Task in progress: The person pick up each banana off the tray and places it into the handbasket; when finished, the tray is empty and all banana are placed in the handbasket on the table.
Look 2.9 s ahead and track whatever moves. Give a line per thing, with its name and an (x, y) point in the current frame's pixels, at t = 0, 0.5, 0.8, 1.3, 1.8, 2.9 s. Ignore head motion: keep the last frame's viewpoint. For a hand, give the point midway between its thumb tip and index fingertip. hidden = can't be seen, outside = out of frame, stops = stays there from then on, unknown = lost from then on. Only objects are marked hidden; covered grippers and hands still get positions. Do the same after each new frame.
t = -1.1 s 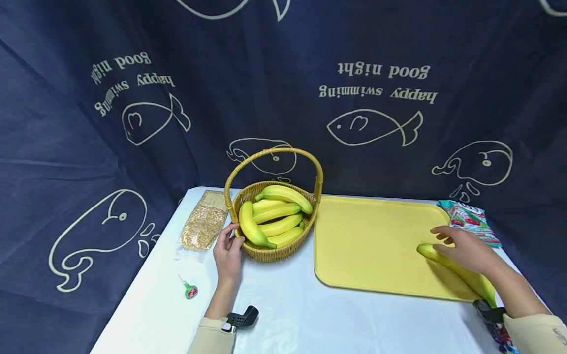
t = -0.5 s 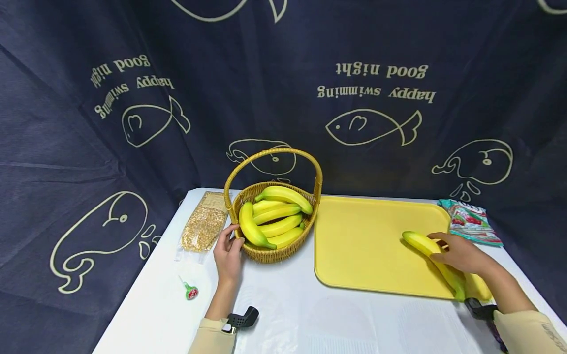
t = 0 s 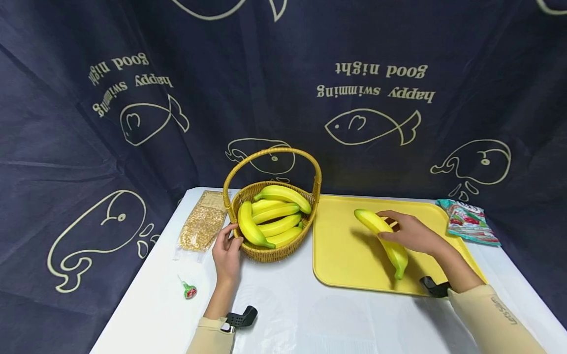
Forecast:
yellow banana: (388, 238) (335, 213) (314, 206) (290, 201) (273, 215) (264, 223)
right hand: (379, 226) (324, 204) (305, 195) (280, 187) (262, 203) (251, 201)

